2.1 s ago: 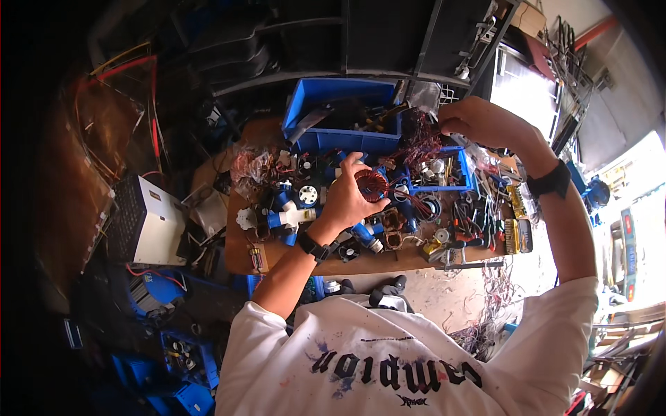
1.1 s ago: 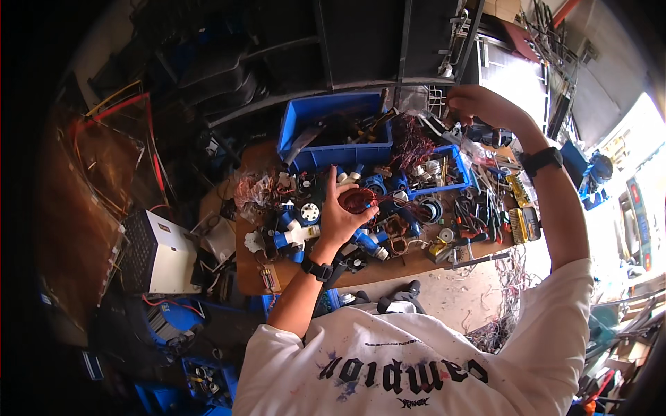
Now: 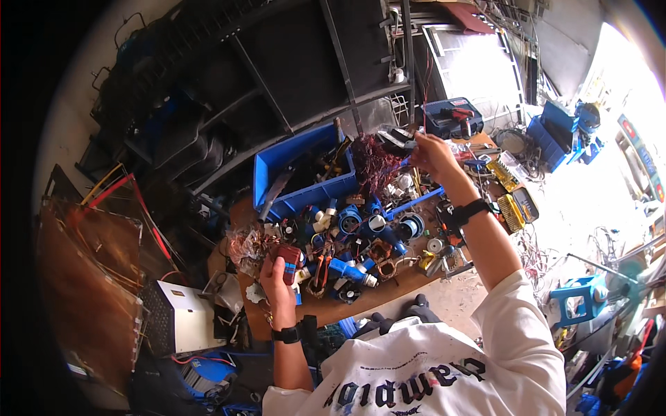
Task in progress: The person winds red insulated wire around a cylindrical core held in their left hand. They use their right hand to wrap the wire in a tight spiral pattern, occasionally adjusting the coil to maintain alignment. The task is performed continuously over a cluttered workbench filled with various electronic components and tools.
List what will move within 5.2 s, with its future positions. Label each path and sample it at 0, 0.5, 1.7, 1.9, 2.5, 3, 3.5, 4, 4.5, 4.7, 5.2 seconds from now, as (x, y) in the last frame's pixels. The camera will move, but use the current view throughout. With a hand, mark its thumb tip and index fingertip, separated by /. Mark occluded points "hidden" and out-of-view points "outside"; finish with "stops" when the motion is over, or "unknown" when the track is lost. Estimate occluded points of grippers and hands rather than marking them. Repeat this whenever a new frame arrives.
copper-wound toroidal core: (286, 263) (304, 255) (317, 243) (320, 246) (337, 244) (353, 237) (372, 227) (362, 229) (354, 225) (362, 225) (360, 224)
red insulated wire strand: (359, 200) (382, 182) (358, 217) (366, 223) (377, 226) (385, 228) (386, 226) (381, 231) (389, 221) (385, 224) (386, 230)
left hand: (277, 257)/(281, 247) (279, 259)/(286, 242) (296, 244)/(302, 229) (301, 248)/(307, 231) (324, 246)/(324, 232) (347, 232)/(337, 220) (368, 223)/(350, 214) (350, 224)/(342, 215) (341, 223)/(333, 212) (352, 222)/(346, 211) (349, 221)/(341, 211)
right hand: (417, 131)/(416, 141) (475, 114)/(467, 122) (379, 218)/(369, 204) (384, 216)/(384, 211) (394, 219)/(395, 216) (400, 224)/(400, 221) (389, 229)/(388, 225) (392, 231)/(390, 227) (409, 218)/(409, 215) (398, 224)/(398, 219) (401, 226)/(398, 223)

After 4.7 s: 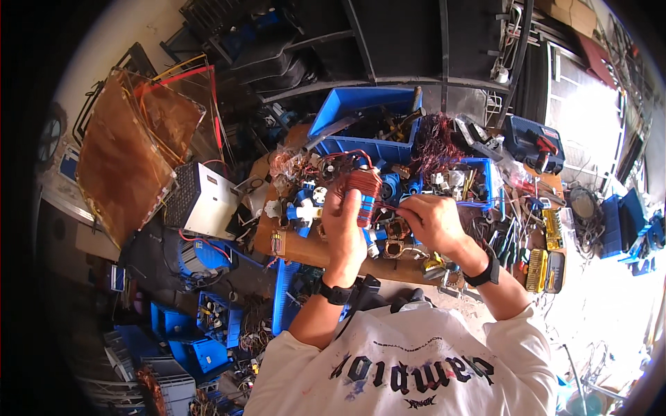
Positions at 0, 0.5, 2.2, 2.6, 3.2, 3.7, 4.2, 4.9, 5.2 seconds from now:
copper-wound toroidal core: (362, 197) (363, 195) (368, 191) (388, 192) (371, 189) (379, 192) (382, 195) (380, 203) (346, 197)
red insulated wire strand: (389, 207) (387, 213) (419, 203) (404, 202) (407, 206) (395, 205) (402, 212) (379, 178) (366, 159)
left hand: (352, 189)/(356, 177) (351, 187)/(353, 175) (356, 180)/(356, 176) (380, 186)/(368, 182) (361, 177)/(357, 190) (372, 186)/(356, 181) (391, 195)/(366, 187) (397, 205)/(380, 174) (364, 206)/(330, 170)
right hand: (402, 214)/(405, 209) (403, 218)/(404, 213) (443, 207)/(450, 207) (401, 207)/(405, 206) (423, 215)/(425, 210) (402, 210)/(402, 205) (410, 212)/(410, 193) (394, 192)/(382, 181) (389, 141)/(384, 137)

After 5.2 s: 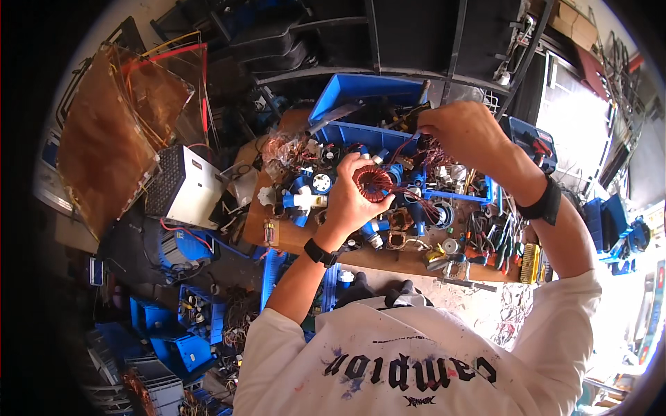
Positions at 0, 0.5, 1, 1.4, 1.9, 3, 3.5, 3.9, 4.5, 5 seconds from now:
copper-wound toroidal core: (373, 184) (331, 184) (314, 181) (309, 179) (279, 165) (274, 160) (264, 161) (265, 148) (265, 148) (281, 150)
red insulated wire strand: (406, 146) (380, 122) (381, 104) (395, 120) (384, 164) (396, 153) (348, 169) (340, 147) (336, 173) (338, 173)
left hand: (389, 195)/(360, 154) (348, 194)/(319, 157) (327, 188)/(294, 150) (310, 174)/(303, 157) (253, 158)/(278, 149) (251, 155)/(270, 144) (241, 150)/(259, 142) (247, 138)/(264, 128) (248, 141)/(264, 127) (272, 143)/(274, 128)
right hand: (433, 130)/(426, 125) (422, 89)/(419, 88) (439, 92)/(438, 97) (473, 83)/(474, 99) (507, 166)/(486, 166) (552, 165)/(532, 170) (494, 137)/(481, 142) (350, 155)/(358, 121) (357, 177)/(362, 176) (360, 177)/(369, 179)

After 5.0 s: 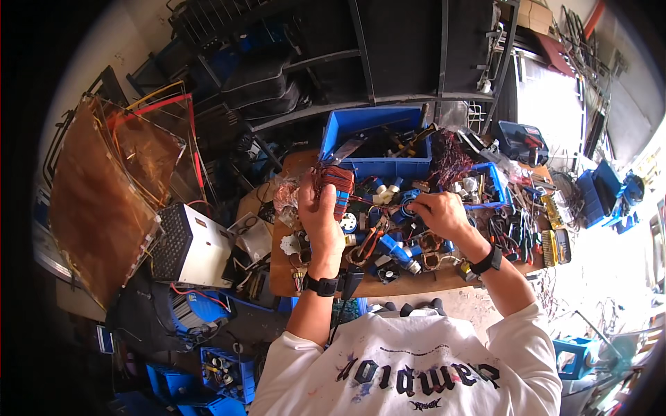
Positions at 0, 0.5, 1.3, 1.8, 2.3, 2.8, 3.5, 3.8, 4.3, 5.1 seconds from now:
copper-wound toroidal core: (335, 191) (346, 193) (343, 199) (358, 201) (358, 202) (382, 208) (364, 203) (374, 204) (391, 206) (363, 202)
red insulated wire strand: (387, 206) (390, 209) (405, 217) (397, 225) (398, 219) (399, 218) (405, 222) (404, 215) (406, 218) (416, 227)
left hand: (326, 185)/(321, 169) (333, 184)/(326, 171) (323, 187)/(342, 180) (340, 189)/(358, 184) (339, 196)/(358, 184) (376, 204)/(380, 184) (345, 192)/(364, 185) (358, 194)/(371, 182) (375, 195)/(389, 190) (330, 187)/(361, 180)
right hand: (411, 206)/(417, 207) (413, 212)/(420, 212) (429, 214)/(436, 214) (416, 231)/(415, 229) (420, 227)/(415, 224) (405, 220)/(405, 215) (422, 228)/(425, 230) (416, 220)/(422, 224) (403, 221)/(405, 223) (439, 232)/(438, 232)

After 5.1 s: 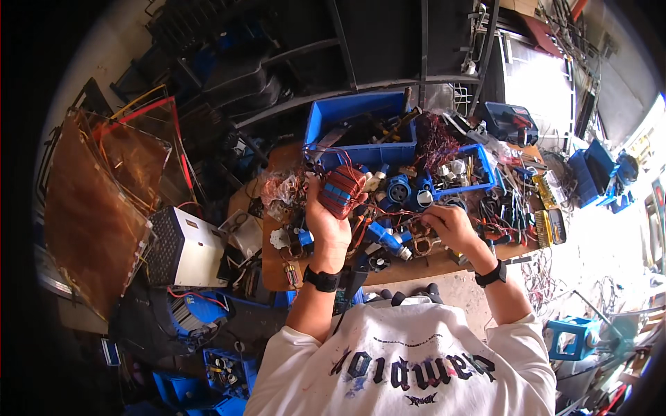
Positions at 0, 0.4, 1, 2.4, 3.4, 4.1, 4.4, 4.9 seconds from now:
copper-wound toroidal core: (342, 191) (353, 191) (357, 193) (364, 194) (382, 200) (377, 204) (371, 207) (373, 227)
red insulated wire strand: (401, 213) (389, 207) (392, 208) (375, 124) (358, 131) (391, 96) (406, 73) (424, 54)
left hand: (309, 178)/(340, 168) (312, 179)/(353, 170) (324, 180)/(358, 173) (331, 179)/(355, 182) (361, 173)/(372, 178) (350, 179)/(366, 186) (341, 185)/(365, 190) (358, 216)/(380, 214)
right hand: (425, 217)/(424, 217) (405, 212)/(406, 211) (408, 215)/(410, 212) (422, 206)/(425, 186) (367, 108)/(366, 108) (439, 52)/(444, 54) (453, 45)/(454, 52) (446, 49)/(471, 66)

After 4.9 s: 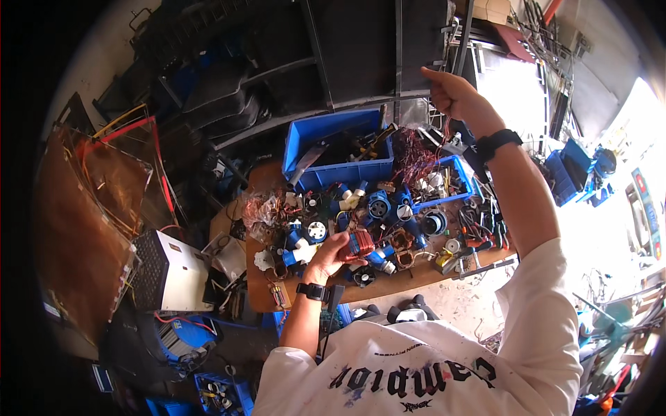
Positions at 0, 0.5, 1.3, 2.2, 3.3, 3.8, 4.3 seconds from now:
copper-wound toroidal core: (357, 244) (371, 259) (336, 192) (330, 239) (325, 199) (303, 208) (310, 209)
red insulated wire strand: (401, 73) (411, 62) (423, 172) (399, 171) (372, 202) (360, 214) (368, 221)
left hand: (342, 234)/(363, 231) (370, 261)/(385, 251) (310, 187)/(330, 172) (306, 244)/(313, 223) (308, 191)/(322, 177) (288, 201)/(305, 184) (312, 205)/(311, 188)
right hand: (422, 67)/(446, 83) (437, 65)/(456, 80) (512, 143)/(507, 148) (466, 143)/(469, 150) (390, 201)/(386, 191) (384, 213)/(385, 211) (395, 223)/(396, 221)

